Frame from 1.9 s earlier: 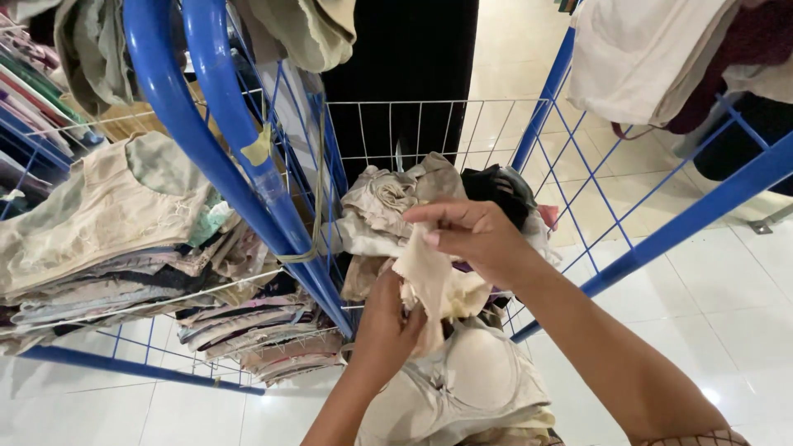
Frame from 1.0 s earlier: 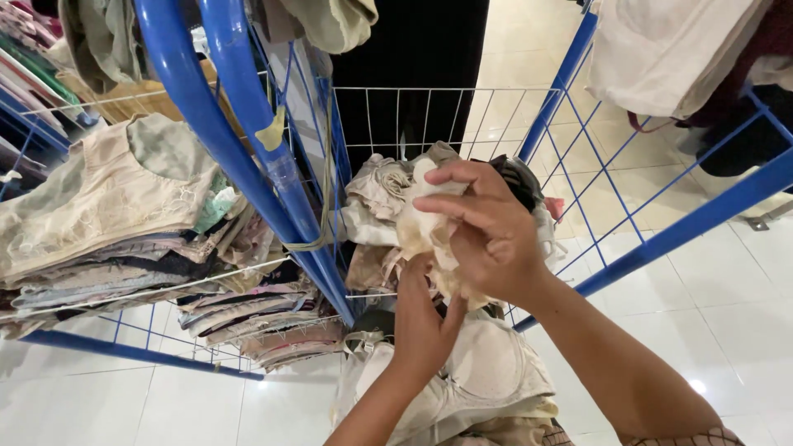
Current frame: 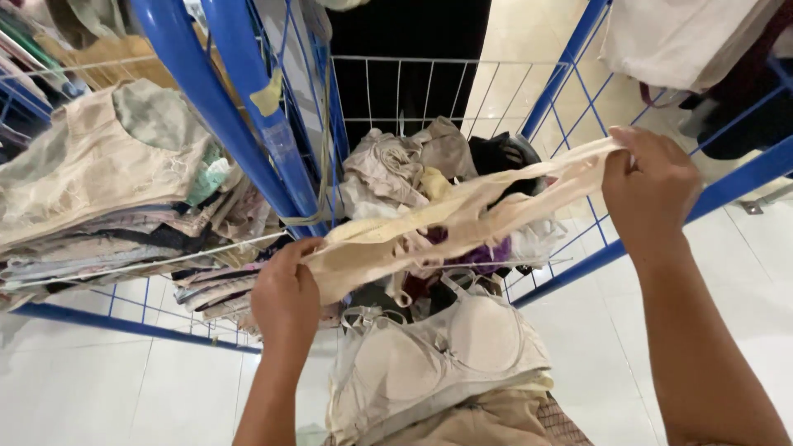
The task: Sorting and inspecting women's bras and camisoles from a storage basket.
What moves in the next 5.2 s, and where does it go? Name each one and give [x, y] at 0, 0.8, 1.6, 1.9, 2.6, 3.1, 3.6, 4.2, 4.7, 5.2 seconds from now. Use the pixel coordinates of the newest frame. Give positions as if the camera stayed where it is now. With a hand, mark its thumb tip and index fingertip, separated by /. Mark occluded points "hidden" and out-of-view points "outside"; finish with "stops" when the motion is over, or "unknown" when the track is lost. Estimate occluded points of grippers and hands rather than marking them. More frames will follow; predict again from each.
cream lace bra: [452, 225] [439, 366] [437, 368] [437, 358] [446, 349] stops
beige padded bra: [446, 149] [446, 149] [446, 149] [446, 149] [448, 154] [470, 144] [447, 177] [447, 259] [432, 319] [455, 271]
left hand: [299, 269]/[312, 244] [345, 440]/[351, 406] [410, 358]/[391, 319] [410, 357]/[389, 312] [403, 282]/[396, 257] [402, 285]/[393, 259] [392, 240]/[359, 199] [371, 305]/[372, 285] [379, 396]/[389, 362] [375, 353]/[387, 327]
right hand: [632, 148]/[620, 140] [586, 343]/[569, 320] [472, 330]/[471, 302] [476, 321]/[473, 291] [471, 220]/[482, 218] [503, 174]/[508, 173] [525, 183]/[507, 165] [546, 259]/[545, 255] [536, 352]/[525, 343] [526, 218]/[525, 214]

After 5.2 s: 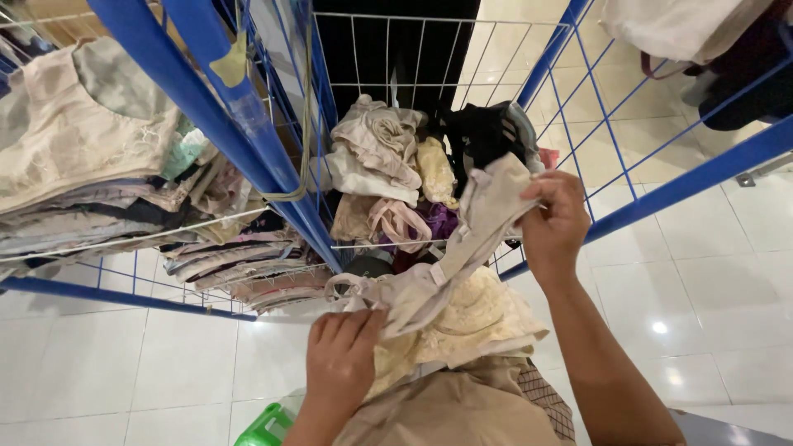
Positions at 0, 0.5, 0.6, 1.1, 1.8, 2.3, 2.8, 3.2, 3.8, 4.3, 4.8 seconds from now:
beige padded bra: [449, 263] [444, 150] [415, 213] [392, 323] [416, 323] [417, 317] [423, 314] [416, 315] [433, 296] stops
bundle of pale pink and white garments: [374, 149] [374, 149] [374, 149] [374, 149] [374, 149] [374, 149] [374, 149] [374, 149] [374, 149] [369, 126] [390, 120]
light pink strappy bra: [399, 223] [399, 223] [399, 223] [399, 223] [399, 223] [399, 223] [399, 223] [399, 223] [399, 223] [399, 223] [399, 201]
left hand: [365, 332]/[378, 307] [349, 334]/[380, 303] [305, 312]/[352, 282] [340, 362]/[340, 345] [330, 336]/[322, 323] [344, 323]/[319, 289] [425, 254]/[439, 271] [434, 269]/[433, 274] [385, 234]/[385, 219] [364, 228]/[362, 200] [364, 231]/[359, 206]
right hand: [526, 198]/[525, 194] [483, 168]/[487, 174] [425, 277]/[403, 281] [445, 266]/[434, 247] [505, 311]/[502, 293] [510, 305]/[509, 292] [509, 281]/[505, 289] [501, 282]/[510, 277] [444, 223]/[455, 201] [367, 181]/[367, 138] [421, 148]/[434, 130]

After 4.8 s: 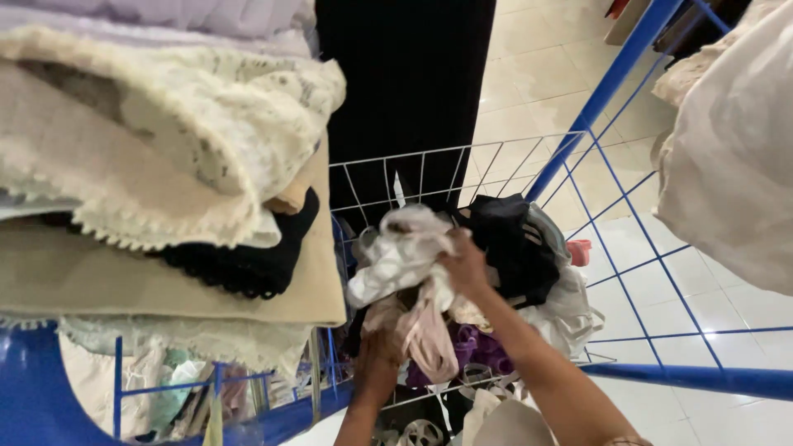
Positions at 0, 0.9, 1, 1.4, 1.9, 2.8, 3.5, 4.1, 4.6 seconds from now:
beige padded bra: [502, 421] [502, 421] [502, 421] [502, 421] [502, 421] [502, 421] [502, 421] [489, 444] outside
bundle of pale pink and white garments: [403, 254] [531, 240] stops
tan lace bra: [382, 316] [387, 290] [388, 293] [379, 292] [443, 287] [505, 226] [526, 191] [528, 264] [520, 285]
purple lace bra: [481, 351] [481, 351] [481, 351] [472, 348] [511, 338] [523, 279] [526, 246] [539, 318] [538, 327]
pale yellow bra: [455, 281] [447, 269] [453, 278] [536, 245] stops
light pink strappy bra: [430, 337] [484, 290] [484, 290] [484, 290] hidden hidden hidden hidden hidden
black bra: hidden [363, 293] [363, 293] [358, 303] [408, 318] [478, 292] [478, 250] [492, 299] [489, 327]
grey-taupe bra: hidden [421, 277] [421, 277] [421, 277] hidden hidden hidden [463, 268] [467, 273]
left hand: [393, 356]/[382, 327] [395, 344]/[371, 313] [400, 347]/[365, 314] [394, 348]/[379, 338] [467, 325]/[460, 300] [481, 330]/[483, 288] [492, 374]/[498, 358] [489, 379]/[490, 362] [464, 407]/[464, 382]
right hand: [439, 256]/[448, 234] [446, 333]/[438, 291] [447, 360]/[433, 309] [435, 340]/[422, 324] [511, 293]/[509, 287] [550, 263]/[548, 238] [541, 231]/[554, 204] [541, 322]/[570, 283] [527, 344]/[568, 288]

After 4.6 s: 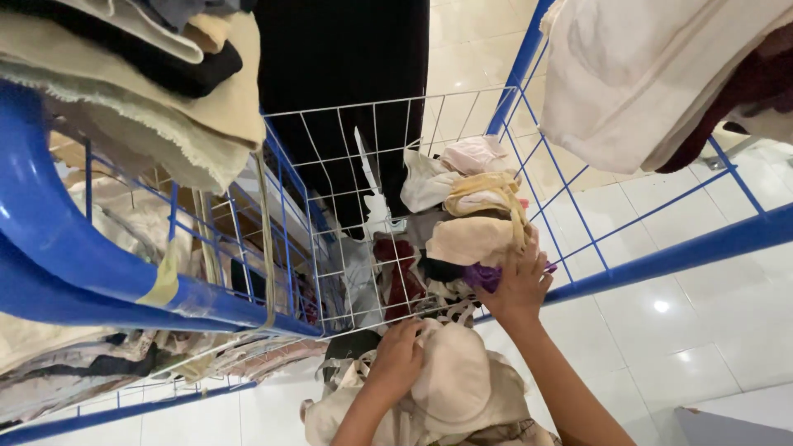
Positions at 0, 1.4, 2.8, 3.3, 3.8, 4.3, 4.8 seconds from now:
beige padded bra: [428, 387] [384, 441] [370, 332] [358, 225] [359, 252] [339, 227] [332, 243]
stack of off-white bras: hidden outside [363, 383] [351, 288] [356, 297] hidden hidden
tan lace bra: [473, 240] [477, 261] stops
purple lace bra: [486, 275] [495, 301] stops
left hand: [416, 345]/[418, 325] outside/[411, 443] [344, 310]/[357, 305] [333, 212]/[342, 215] [339, 235]/[333, 236] [369, 253]/[342, 235] [365, 290]/[348, 270]
right hand: [478, 294]/[514, 241] [395, 439]/[414, 401] [373, 311]/[383, 300] [358, 212]/[366, 227] [358, 237]/[372, 246] [346, 234]/[366, 232] [342, 222]/[369, 208]

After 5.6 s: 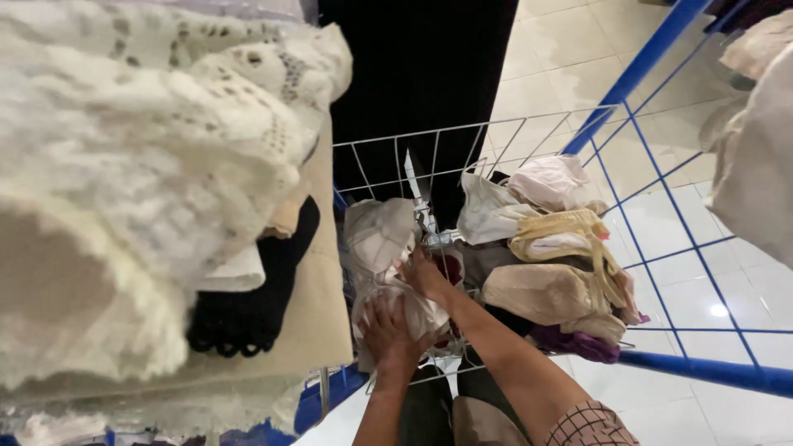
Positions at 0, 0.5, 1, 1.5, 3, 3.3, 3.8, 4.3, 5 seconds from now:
tan lace bra: [548, 295] [537, 287] [533, 263] [581, 303] outside outside outside outside outside
left hand: [430, 337]/[397, 295] [421, 344]/[393, 303] [415, 384]/[386, 352] [480, 396]/[452, 357] outside outside outside outside outside
right hand: [395, 265]/[417, 245] [522, 329]/[526, 313] [561, 277]/[563, 274] [653, 282]/[651, 279] [634, 429]/[601, 400] [623, 428]/[590, 423] outside/[566, 434] outside outside/[580, 435]

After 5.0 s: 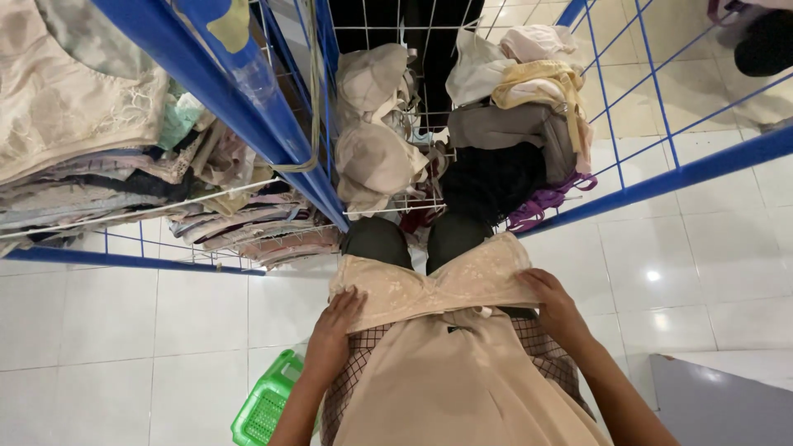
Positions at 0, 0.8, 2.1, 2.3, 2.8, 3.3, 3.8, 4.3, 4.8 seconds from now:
tan lace bra: [431, 289] [432, 277] [438, 269] stops
pale yellow bra: [540, 84] [540, 84] [540, 84] [512, 85] [554, 57] [454, 106] [397, 237] [428, 230] [413, 240]
left hand: [338, 333]/[361, 295] [341, 311]/[362, 284] [355, 269]/[347, 245] [354, 252]/[349, 227] [364, 272]/[362, 242] [371, 234]/[374, 218] [394, 253]/[390, 222] [370, 259]/[373, 223] [353, 245]/[352, 220]
right hand: [542, 302]/[519, 274] [549, 282]/[514, 273] [500, 167]/[506, 152] [517, 98]/[527, 65] [565, 33]/[573, 17] [452, 134]/[464, 89] [428, 283]/[411, 262] [481, 208]/[487, 199] [484, 245]/[491, 230]

